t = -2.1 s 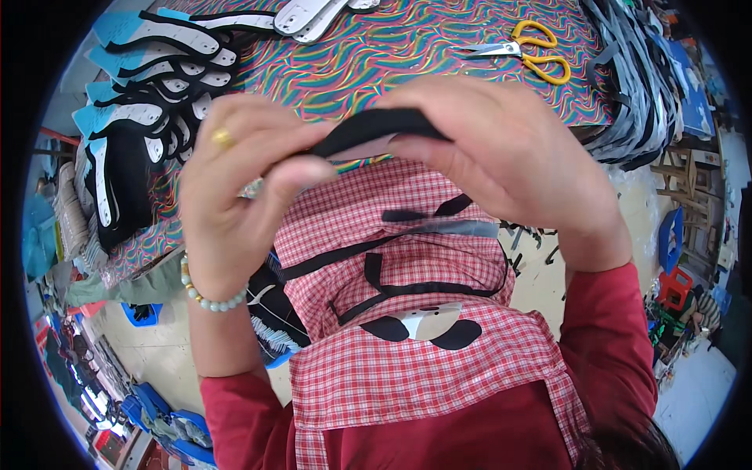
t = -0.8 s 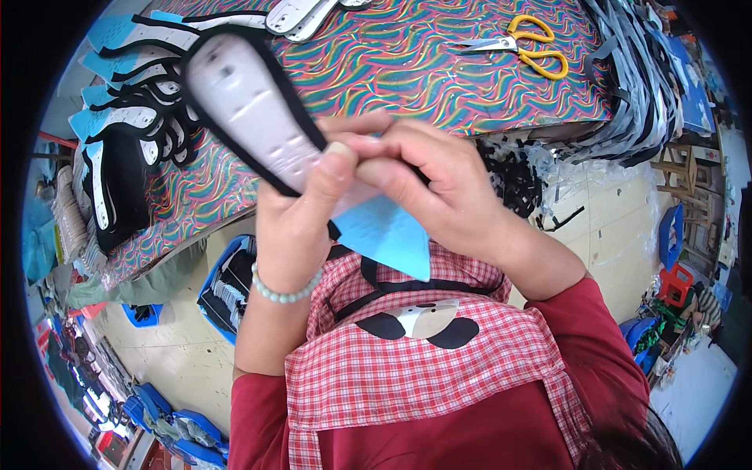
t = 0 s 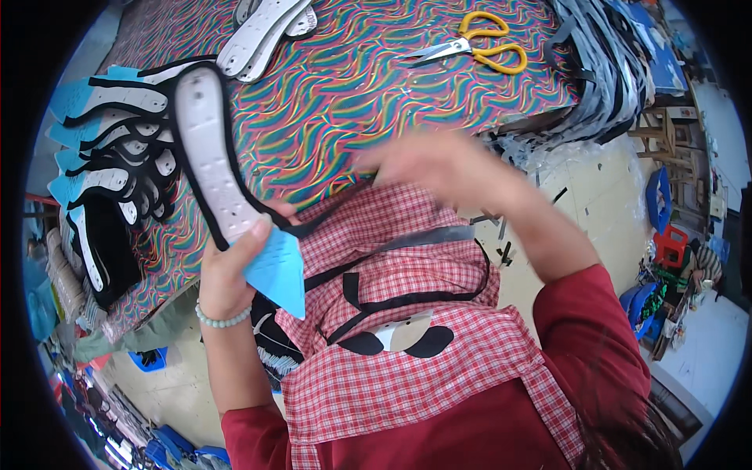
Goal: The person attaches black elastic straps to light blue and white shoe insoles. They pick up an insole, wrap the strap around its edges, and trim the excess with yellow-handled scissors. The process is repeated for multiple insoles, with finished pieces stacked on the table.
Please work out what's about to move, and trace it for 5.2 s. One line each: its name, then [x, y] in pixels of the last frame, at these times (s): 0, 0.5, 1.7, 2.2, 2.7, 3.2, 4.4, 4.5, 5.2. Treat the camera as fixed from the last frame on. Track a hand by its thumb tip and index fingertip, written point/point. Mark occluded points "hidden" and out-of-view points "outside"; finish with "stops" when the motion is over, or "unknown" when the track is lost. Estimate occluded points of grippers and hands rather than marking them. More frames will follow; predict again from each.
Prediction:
yellow-handled scissors: [466, 46] [476, 122] [473, 47] stops
blue and white insole: [233, 200] [234, 199] [271, 167] [303, 193] [311, 285] hidden hidden hidden hidden
black elastic strap: [253, 197] [236, 164] [295, 138] [291, 135] [283, 243] hidden hidden hidden hidden
black elastic strap: [364, 256] [364, 256] [364, 256] [364, 256] [364, 256] [364, 256] [236, 336] [231, 323] [249, 258]
black strap offcut: hidden hidden [340, 123] [340, 123] [340, 123] [406, 152] hidden hidden hidden
left hand: [256, 218]/[274, 196] [237, 186]/[258, 154] [296, 188]/[303, 169] [249, 210]/[255, 162] [330, 375]/[361, 195] [109, 221]/[107, 202] [231, 334]/[255, 327] [244, 341]/[270, 334] [257, 282]/[254, 264]
right hand: [396, 167]/[372, 150] [467, 150]/[466, 100] [347, 191]/[348, 184] [299, 207]/[280, 181] [314, 271]/[301, 273] [457, 164]/[459, 156] [245, 315]/[246, 313] [240, 271]/[235, 279] [265, 189]/[251, 177]

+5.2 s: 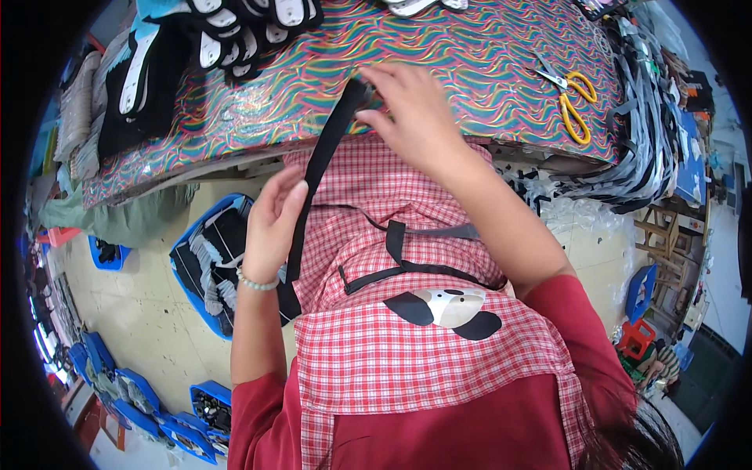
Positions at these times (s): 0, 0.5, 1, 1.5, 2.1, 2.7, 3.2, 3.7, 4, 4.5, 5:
blue and white insole: outside outside outside outside outside [465, 13] outside [335, 71] [387, 104] [383, 104] [386, 76]
stack of blue and white insoles: [421, 6] [421, 6] [421, 6] [421, 6] [421, 6] [476, 25] [487, 20] stops
black elastic strap: [323, 153] [312, 146] [329, 167] [194, 209] [442, 105] [414, 150] [391, 169] [438, 193] [442, 141] [441, 142] [427, 99]
clear plastic backing strip: hidden [322, 98] [348, 110] [484, 161] hidden hidden hidden hidden hidden hidden hidden
left hand: [303, 189]/[303, 173] [310, 136]/[344, 132] [319, 148]/[369, 164] [100, 256]/[102, 247] [433, 125]/[432, 117] [471, 48]/[467, 23] unknown
right hand: [371, 101]/[369, 83] [352, 128]/[335, 101] [377, 117]/[362, 121] [649, 208]/[645, 205] [527, 149]/[509, 105] [504, 96]/[505, 81] [478, 91]/[473, 78] [460, 107]/[451, 101] [457, 96]/[442, 88] [458, 85]/[454, 79] [465, 101]/[437, 81]

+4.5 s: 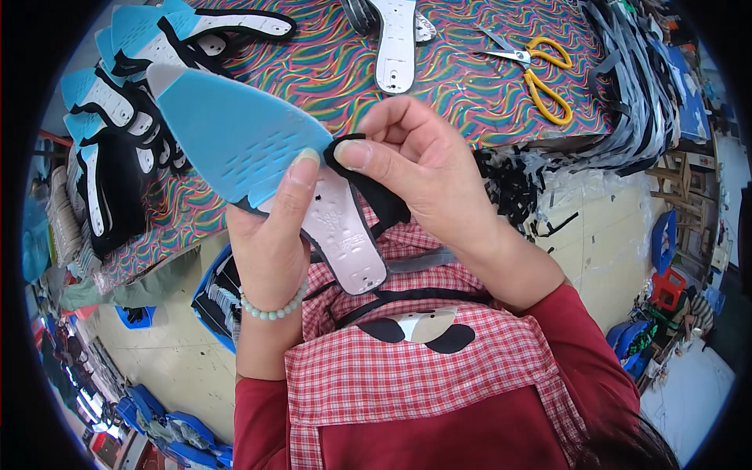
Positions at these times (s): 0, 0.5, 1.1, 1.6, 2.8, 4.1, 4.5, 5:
blue and white insole: [294, 182] [258, 185] [282, 100] [258, 128] [354, 199] [294, 223] [298, 193] [274, 189]
black elastic strap: [374, 194] [333, 164] [346, 104] [319, 124] [359, 164] [298, 197] [292, 138] [285, 163]
left hand: [304, 165]/[292, 136] [253, 165]/[317, 97] [335, 97]/[325, 72] [290, 109]/[362, 117] [377, 223]/[366, 187] [220, 177]/[296, 154] [311, 161]/[332, 146] [338, 208]/[354, 152]
right hand: [352, 147]/[354, 131] [346, 187]/[319, 160] [359, 171]/[370, 149] [379, 114]/[359, 62] [380, 201]/[355, 152] [350, 234]/[358, 209] [359, 201]/[366, 189] [350, 223]/[347, 199]

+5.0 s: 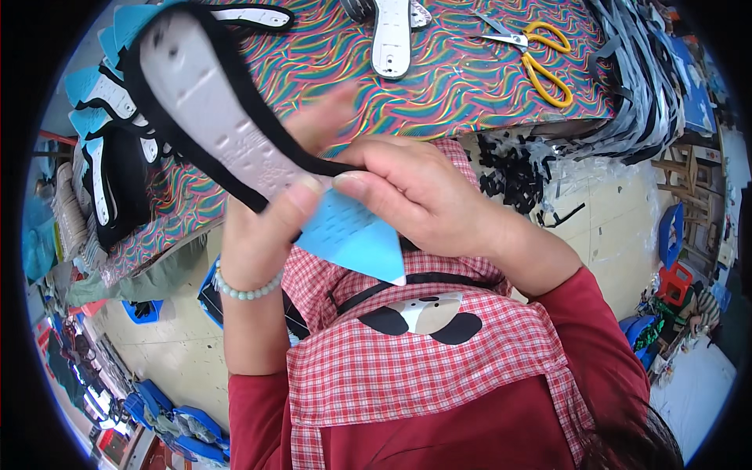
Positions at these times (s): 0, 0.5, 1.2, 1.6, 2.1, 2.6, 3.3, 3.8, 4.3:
yellow-handled scissors: [523, 42] [533, 45] [468, 200] [476, 133] [533, 19] stops
blue and white insole: [270, 164] [86, 314] [289, 114] [270, 112] [298, 128] [287, 181] [192, 24] stops
black elastic strap: [282, 141] [89, 261] [301, 63] [276, 76] [333, 110] [333, 370] [213, 16] stops
black elastic strap: [398, 103] [398, 103] [398, 103] [398, 103] [398, 103] [398, 103] [473, 96] [316, 220] [396, 151]
clear plastic backing strip: hidden [439, 69] [439, 69] [439, 69] [439, 69] [439, 69] [448, 136] [569, 262] hidden
left hand: [331, 179]/[348, 126] [71, 295]/[69, 283] [285, 76]/[343, 50] [284, 88]/[325, 72] [267, 77]/[319, 22] [109, 318]/[299, 31] [460, 55]/[462, 93] [63, 215]/[63, 203] [389, 121]/[402, 98]
right hand: [344, 196]/[343, 175] [531, 66]/[536, 30] [447, 242]/[447, 142] [452, 151]/[471, 84] [386, 163]/[393, 153] [413, 147]/[410, 115] [444, 161]/[429, 147] [582, 297]/[583, 296] [484, 143]/[439, 118]

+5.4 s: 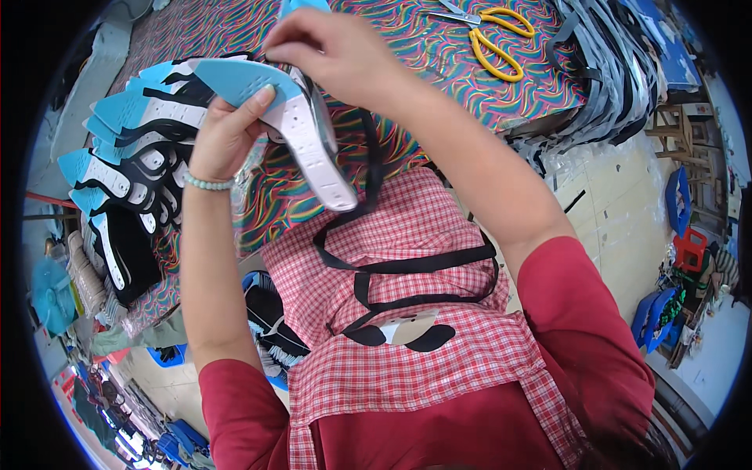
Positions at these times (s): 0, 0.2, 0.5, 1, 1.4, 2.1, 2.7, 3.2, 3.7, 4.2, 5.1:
blue and white insole: [288, 117] [167, 121] [148, 280] [229, 219] [256, 218] [205, 236] [202, 252] [210, 229] [247, 198] [185, 249] [272, 260]
stack of blue and white insoles: [311, 76] [291, 100] [277, 95] stops
black elastic strap: [347, 217] [338, 218] [279, 247] [326, 242] [325, 213] [262, 206] [278, 214] [271, 209] [324, 233] [281, 212] [297, 198]
left hand: [255, 91]/[264, 80] [132, 115]/[139, 96] [122, 270]/[108, 223] [220, 193]/[231, 176] [258, 200]/[249, 182] [160, 224]/[201, 155] [169, 249]/[225, 177] [179, 200]/[219, 141] [275, 199]/[297, 167] [163, 219]/[191, 203] [294, 260]/[294, 227]
right hand: [285, 51]/[281, 40] [260, 91]/[256, 84] [256, 135]/[238, 137] [273, 186]/[262, 177] [286, 185]/[290, 170] [293, 220]/[284, 204] [300, 205]/[282, 184] [299, 247]/[306, 238] [262, 178]/[238, 128] [304, 226]/[282, 180] [286, 253]/[252, 174]

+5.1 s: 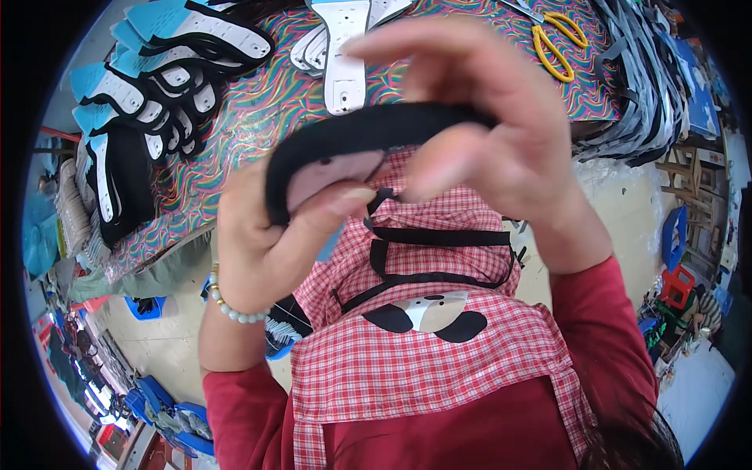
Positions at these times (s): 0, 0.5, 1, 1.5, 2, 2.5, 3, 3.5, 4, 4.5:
yellow-handled scissors: [539, 21] [539, 21] [539, 21] [539, 21] [539, 21] [552, 26] [534, 158] [462, 169] [561, 22] [561, 22]
blue and white insole: [329, 188] [307, 140] [305, 194] [317, 146] [272, 164] [89, 310] [278, 125] [282, 111] [326, 141] [95, 53]
black elastic strap: [376, 123] [310, 97] [318, 169] [319, 103] [285, 137] [184, 242] [288, 85] [290, 76] [338, 117] [134, 36]
black strap offcut: hidden hidden hidden hidden hidden hidden hidden hidden [391, 90] [313, 142]
left hand: [362, 191]/[364, 155] [309, 102]/[323, 75] [238, 148]/[304, 113] [331, 120]/[359, 118] [322, 162]/[350, 130] [70, 285]/[65, 262] [282, 98]/[323, 81] [294, 85]/[337, 76] [216, 146]/[292, 21] [146, 150]/[161, 107]
right hand: [382, 169]/[360, 68] [341, 145]/[348, 124] [363, 196]/[364, 178] [374, 162]/[368, 142] [350, 195]/[345, 169] [553, 45]/[561, 21] [508, 160]/[511, 92] [442, 179]/[449, 109] [400, 156]/[402, 152] [414, 69]/[427, 59]

